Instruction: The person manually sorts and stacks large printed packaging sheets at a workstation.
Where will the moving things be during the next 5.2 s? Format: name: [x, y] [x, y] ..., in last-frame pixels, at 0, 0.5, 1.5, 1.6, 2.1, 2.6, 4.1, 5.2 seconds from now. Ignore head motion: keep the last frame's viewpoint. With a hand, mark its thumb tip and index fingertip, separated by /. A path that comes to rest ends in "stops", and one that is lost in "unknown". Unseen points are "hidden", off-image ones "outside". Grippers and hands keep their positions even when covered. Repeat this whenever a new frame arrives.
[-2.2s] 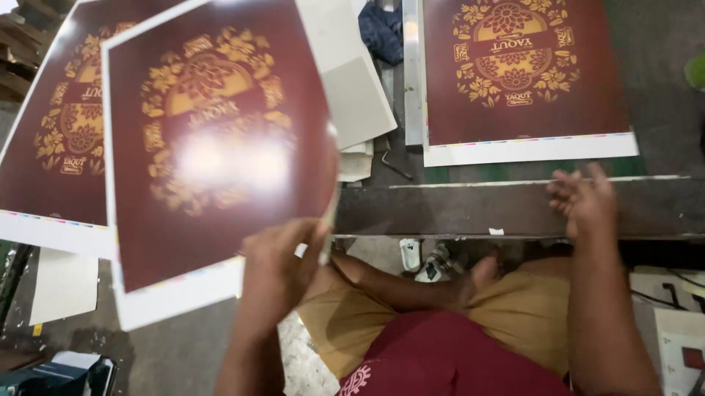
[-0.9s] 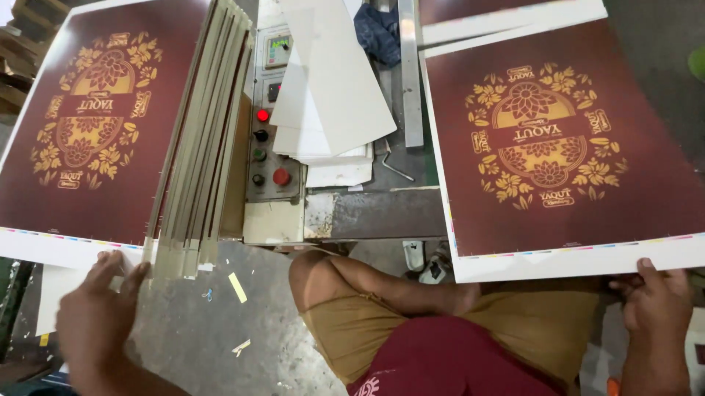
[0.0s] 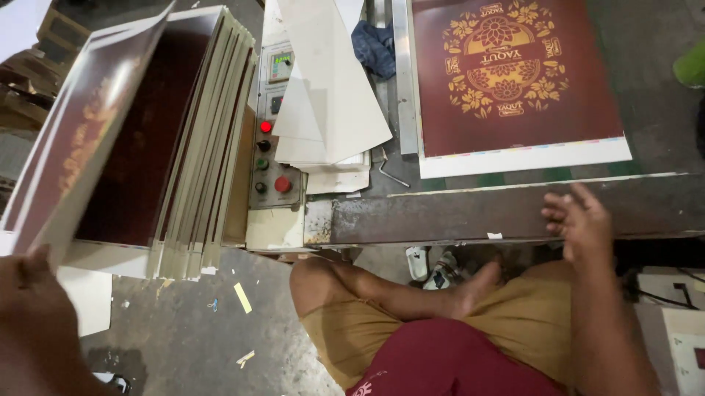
maroon and gold printed sheet: [88, 126] [270, 161] [520, 139] [519, 136] [500, 78] [485, 39] hidden hidden
maroon and gold printed sheet: hidden [100, 132] [100, 132] [100, 132] [105, 143] [84, 161] [504, 105] [446, 45]
maroon and gold printed sheet: hidden hidden hidden hidden hidden [156, 132] [147, 143] [315, 151]
left hand: [64, 274]/[60, 282] [425, 233]/[417, 229] [174, 261]/[140, 267] [174, 261]/[157, 270] [169, 251]/[174, 280] [151, 237]/[156, 245] [215, 233]/[211, 231] [371, 229]/[368, 212]
right hand: [563, 198]/[571, 183] [402, 274]/[398, 247] [643, 248]/[640, 236] [634, 247]/[642, 230] [578, 155]/[583, 147] [504, 210]/[503, 195] [589, 211]/[589, 200] [491, 210]/[490, 205]

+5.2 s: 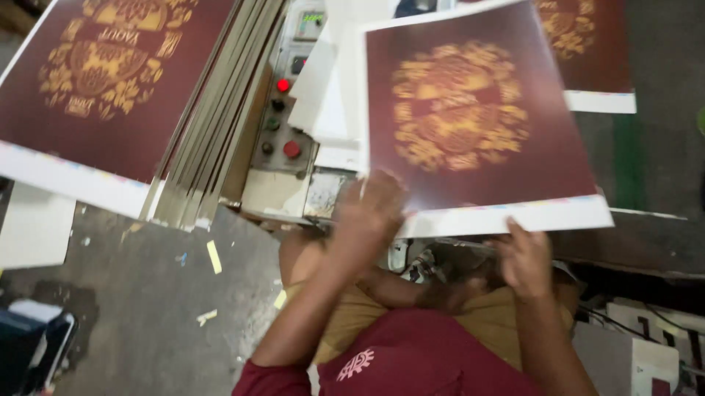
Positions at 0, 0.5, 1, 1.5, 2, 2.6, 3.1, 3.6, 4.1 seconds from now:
maroon and gold printed sheet: [459, 108] [548, 147] [589, 129] [635, 57] [635, 57] [635, 57] hidden hidden hidden
maroon and gold printed sheet: [116, 42] [116, 42] [146, 50] [222, 74] [356, 104] [511, 147] [573, 162] [564, 97] [583, 46]
maroon and gold printed sheet: hidden hidden hidden [140, 41] [140, 41] [140, 41] [152, 48] [247, 76] [377, 103]
left hand: [398, 213]/[399, 196] [147, 197]/[105, 191] [103, 199]/[96, 224] [259, 204]/[261, 202] [474, 237]/[464, 217] [158, 186]/[121, 182] [88, 186]/[85, 195] [285, 187]/[275, 200] [452, 225]/[443, 226]
right hand: [512, 222]/[511, 216] [610, 282]/[622, 267] [591, 246]/[597, 238] [543, 231]/[544, 217] [444, 242]/[442, 238] [594, 269]/[598, 254] [631, 297]/[636, 289] [603, 196]/[603, 190] [445, 253]/[447, 228]

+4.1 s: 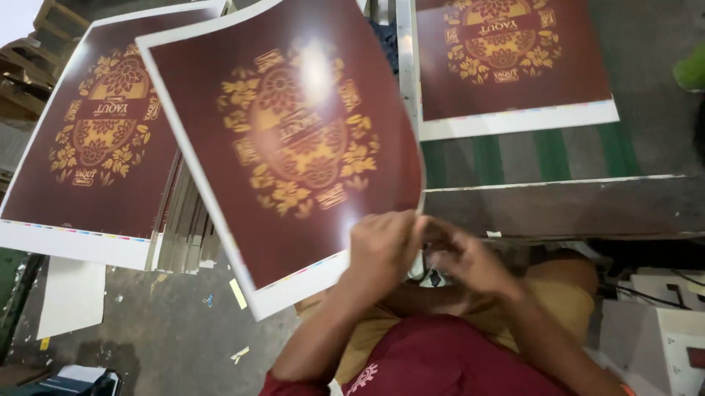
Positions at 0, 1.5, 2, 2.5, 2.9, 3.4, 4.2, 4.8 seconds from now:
maroon and gold printed sheet: [297, 130] [535, 107] [503, 32] [503, 32] [503, 32] hidden hidden hidden
maroon and gold printed sheet: [107, 116] [123, 112] [185, 146] [315, 141] [408, 140] [523, 131] [511, 51] [475, 23]
maroon and gold printed sheet: hidden hidden [87, 129] [87, 129] [87, 129] [87, 129] [160, 142] [285, 154]
left hand: [423, 222]/[414, 223] [67, 255]/[64, 267] [243, 251]/[236, 253] [464, 234]/[449, 231] [232, 217]/[233, 210] [145, 272]/[116, 265] [227, 228]/[226, 238] [450, 224]/[436, 231]
right hand: [437, 247]/[435, 222] [605, 220]/[609, 210] [558, 184]/[569, 171] [421, 263]/[419, 240] [523, 224]/[525, 212] [635, 249]/[632, 241] [579, 148]/[584, 140] [414, 266]/[411, 241]

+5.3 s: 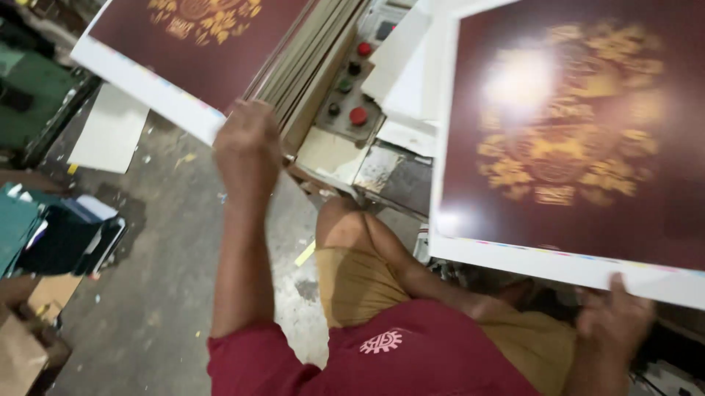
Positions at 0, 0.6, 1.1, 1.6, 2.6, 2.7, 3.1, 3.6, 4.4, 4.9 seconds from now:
maroon and gold printed sheet: [571, 116] [673, 188] [673, 110] [680, 44] [680, 44] hidden hidden hidden hidden hidden
maroon and gold printed sheet: [204, 22] [232, 1] [305, 18] [426, 64] [650, 169] [666, 169] [682, 138] outside outside hidden
maroon and gold printed sheet: hidden hidden outside outside outside outside outside [310, 17] [509, 115] [660, 179]
left hand: [265, 118]/[265, 111] [188, 127]/[184, 135] [306, 144]/[293, 161] [473, 215]/[466, 213] [226, 147]/[190, 128] [222, 155]/[193, 136] [178, 123]/[168, 141] [275, 148]/[280, 146] [441, 185]/[445, 167] [226, 148]/[195, 144]
right hand: [618, 275]/[631, 264] outside outside [528, 237]/[532, 221] [694, 333]/outside [699, 341]/outside [678, 276]/[685, 269] [619, 255]/[628, 241] [557, 258]/[553, 256] [693, 334]/[697, 324]

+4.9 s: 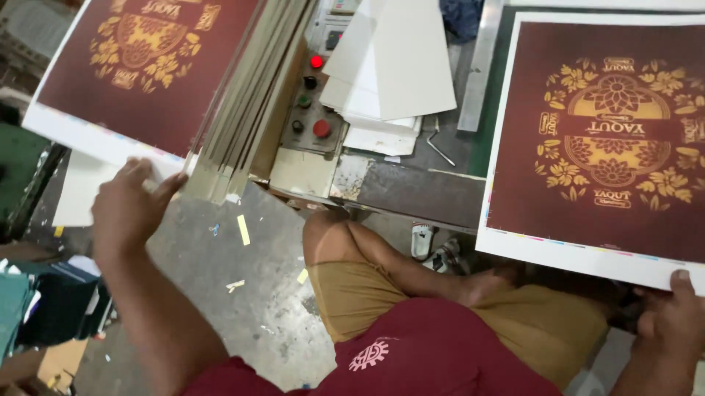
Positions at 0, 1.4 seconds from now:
maroon and gold printed sheet: [617, 134] [649, 1]
maroon and gold printed sheet: [154, 22] [400, 97]
left hand: [184, 178]/[151, 179] [506, 220]/[492, 222]
right hand: [672, 277]/[674, 266] [439, 257]/[440, 237]

